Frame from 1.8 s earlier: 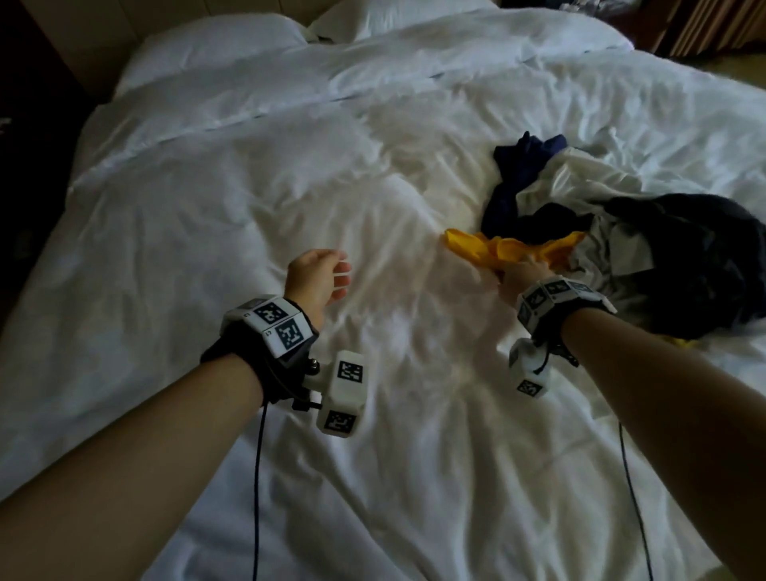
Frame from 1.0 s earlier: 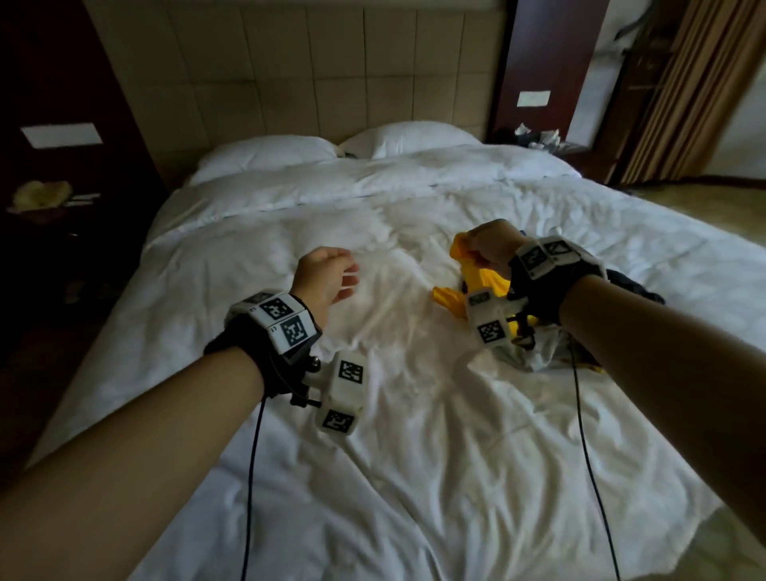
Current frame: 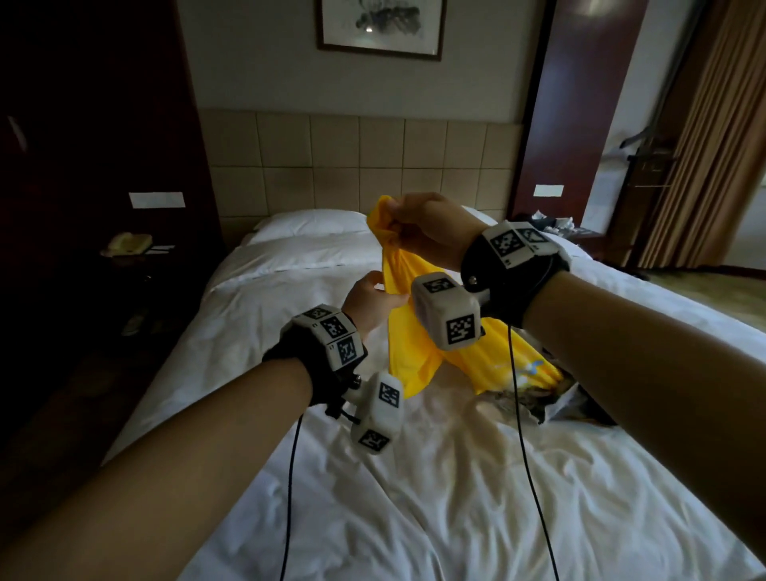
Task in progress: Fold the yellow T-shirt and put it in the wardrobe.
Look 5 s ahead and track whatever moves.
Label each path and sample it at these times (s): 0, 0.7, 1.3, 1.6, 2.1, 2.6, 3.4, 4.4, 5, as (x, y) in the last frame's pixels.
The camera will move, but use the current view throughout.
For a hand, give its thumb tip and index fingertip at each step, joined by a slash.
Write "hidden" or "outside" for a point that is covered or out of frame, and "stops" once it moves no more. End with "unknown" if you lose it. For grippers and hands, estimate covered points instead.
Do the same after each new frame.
yellow T-shirt: (449, 353) (331, 371) (374, 441) (374, 441) (384, 424) (372, 371) (354, 358) (213, 352) (194, 380)
left hand: (400, 297)/(396, 292) (286, 282)/(289, 280) (330, 358)/(327, 353) (376, 405)/(371, 401) (364, 401)/(362, 404) (364, 326)/(355, 309) (346, 202)/(335, 198) (165, 200)/(169, 183) (69, 261)/(46, 259)
right hand: (387, 207)/(384, 219) (333, 250)/(325, 251) (407, 379)/(405, 378) (428, 430)/(438, 403) (442, 390)/(439, 391) (392, 275)/(393, 283) (344, 332)/(352, 301) (241, 405)/(248, 365) (301, 298)/(295, 291)

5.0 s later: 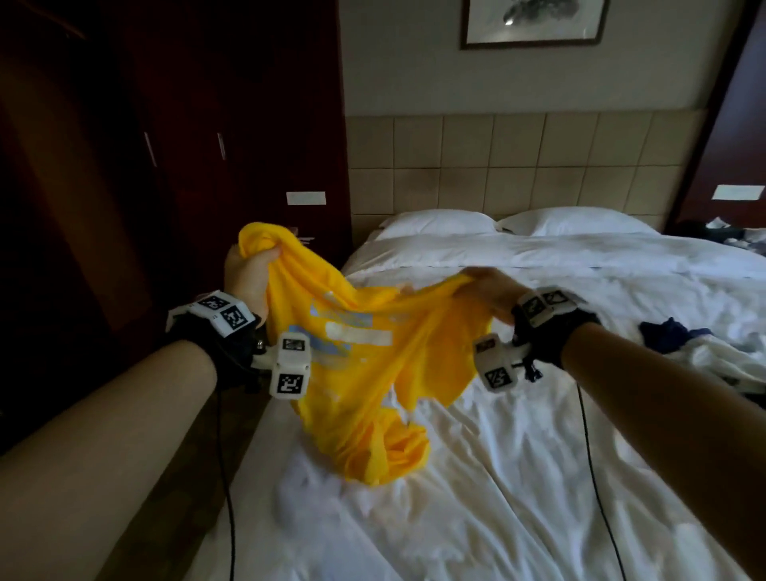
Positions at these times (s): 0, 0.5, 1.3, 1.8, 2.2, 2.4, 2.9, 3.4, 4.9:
yellow T-shirt: (363, 353) (448, 327) (522, 345) (497, 359) (500, 339) (524, 333) (629, 394) (496, 419) (475, 478)
left hand: (284, 244)/(266, 241) (422, 290)/(400, 246) (450, 292)/(443, 293) (431, 248)/(412, 264) (381, 203)/(377, 208) (340, 112)/(337, 128) outside (406, 268)/(392, 286) (373, 371)/(358, 391)
right hand: (452, 294)/(448, 286) (468, 208)/(462, 199) (649, 183)/(620, 169) (645, 268)/(640, 277) (696, 183)/(676, 166) outside outside (618, 286)/(614, 279) (484, 372)/(497, 368)

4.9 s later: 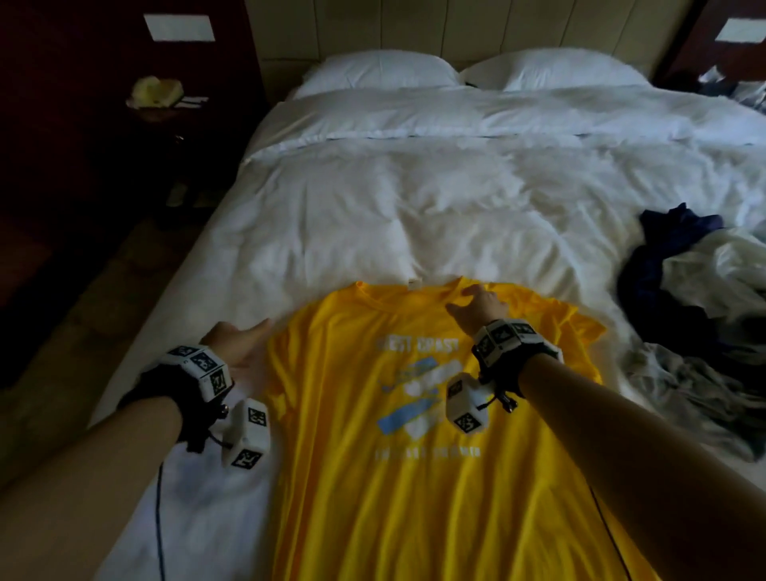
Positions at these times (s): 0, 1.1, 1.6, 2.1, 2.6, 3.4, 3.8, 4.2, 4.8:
yellow T-shirt: (431, 449) (419, 470) (430, 470) (429, 474) (426, 472) (427, 470) (436, 472) (436, 472) (444, 462)
left hand: (275, 319)/(256, 349) (199, 368)/(197, 338) (242, 409)/(218, 413) (204, 360)/(203, 387) (188, 345)/(195, 343) (212, 423)/(174, 373) (261, 367)/(201, 322) (445, 359)/(395, 326) (467, 384)/(401, 346)
right hand: (446, 304)/(464, 294) (369, 359)/(396, 349) (378, 368)/(399, 340) (372, 370)/(394, 339) (372, 367)/(396, 340) (375, 375)/(394, 346) (469, 351)/(473, 361) (604, 367)/(609, 372) (569, 332)/(572, 340)

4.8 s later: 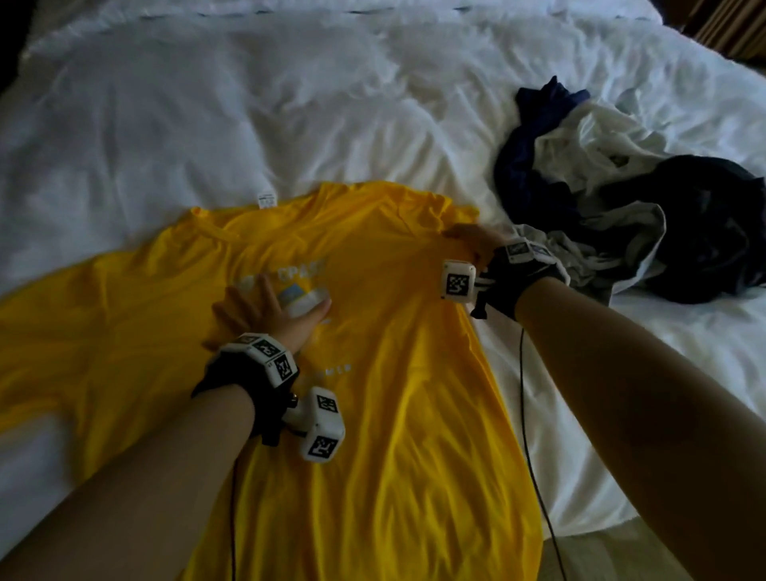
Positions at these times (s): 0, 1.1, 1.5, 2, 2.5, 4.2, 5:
yellow T-shirt: (341, 383) (348, 380) (321, 404) (321, 404) (326, 409) (263, 461) (250, 458)
left hand: (340, 300)/(265, 273) (337, 305)/(264, 269) (222, 311)/(190, 296) (98, 400)/(82, 400) (200, 329)/(197, 331) (116, 312)/(122, 316) (113, 296)/(105, 287)
right hand: (442, 226)/(446, 234) (449, 233)/(489, 213) (362, 253)/(383, 220) (300, 362)/(327, 315) (442, 313)/(469, 299) (252, 400)/(242, 412) (239, 372)/(237, 381)

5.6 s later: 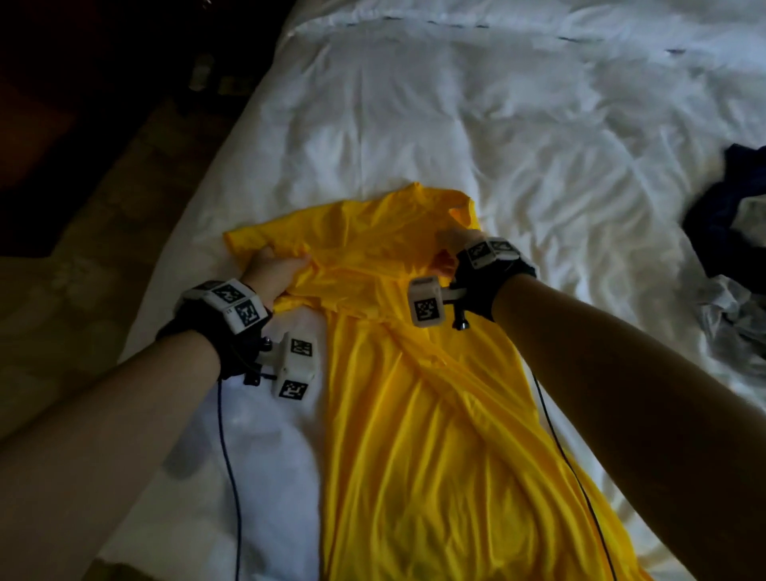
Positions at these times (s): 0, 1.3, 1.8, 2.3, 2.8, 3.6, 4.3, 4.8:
yellow T-shirt: (419, 377) (411, 388) (424, 421) (447, 447) (410, 489) (408, 437) (410, 354) (403, 340)
left hand: (311, 249)/(294, 248) (276, 303)/(252, 282) (311, 306)/(299, 292) (423, 336)/(416, 329) (332, 347)/(330, 348) (284, 335)/(288, 354) (307, 237)/(283, 241) (297, 213)/(289, 219)
right hand: (432, 227)/(433, 236) (426, 293)/(425, 311) (492, 410)/(509, 424) (588, 516)/(592, 515) (447, 524)/(442, 544) (456, 312)/(456, 334) (429, 216)/(440, 238) (472, 209)/(467, 205)

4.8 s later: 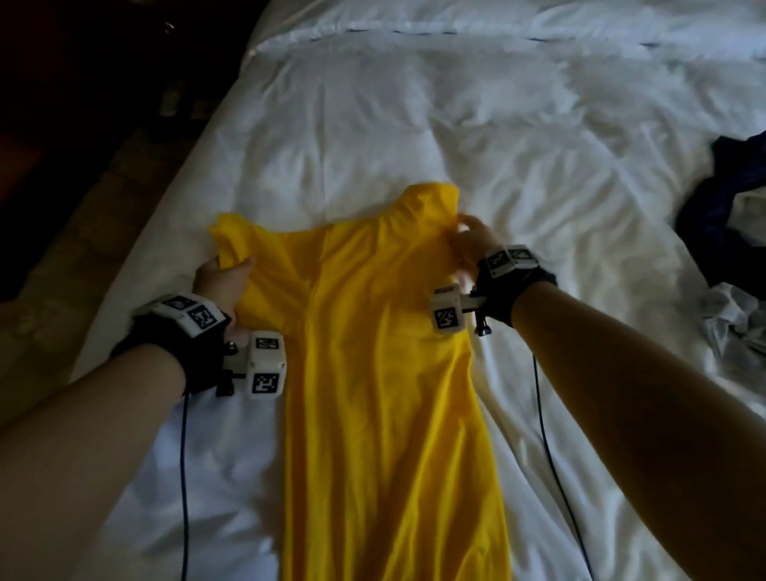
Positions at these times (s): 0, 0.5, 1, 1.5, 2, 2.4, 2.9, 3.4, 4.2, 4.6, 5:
yellow T-shirt: (381, 377) (384, 363) (385, 390) (389, 408) (383, 427) (394, 426) (392, 415) (391, 393) (392, 484) (390, 481) (387, 460)
left hand: (253, 247)/(246, 253) (235, 241)/(234, 233) (267, 281)/(262, 282) (239, 290)/(230, 287) (273, 266)/(255, 246) (361, 287)/(362, 279) (386, 285)/(386, 272) (343, 259)/(339, 244) (306, 393)/(324, 382) (317, 326)/(303, 314) (338, 351)/(319, 340)
right hand: (445, 228)/(441, 222) (452, 198)/(442, 190) (367, 279)/(375, 244) (377, 320)/(392, 274) (388, 344)/(400, 299) (413, 328)/(408, 308) (437, 292)/(432, 290) (421, 238)/(432, 245) (498, 359)/(482, 355) (470, 327)/(473, 304) (450, 333)/(449, 327)

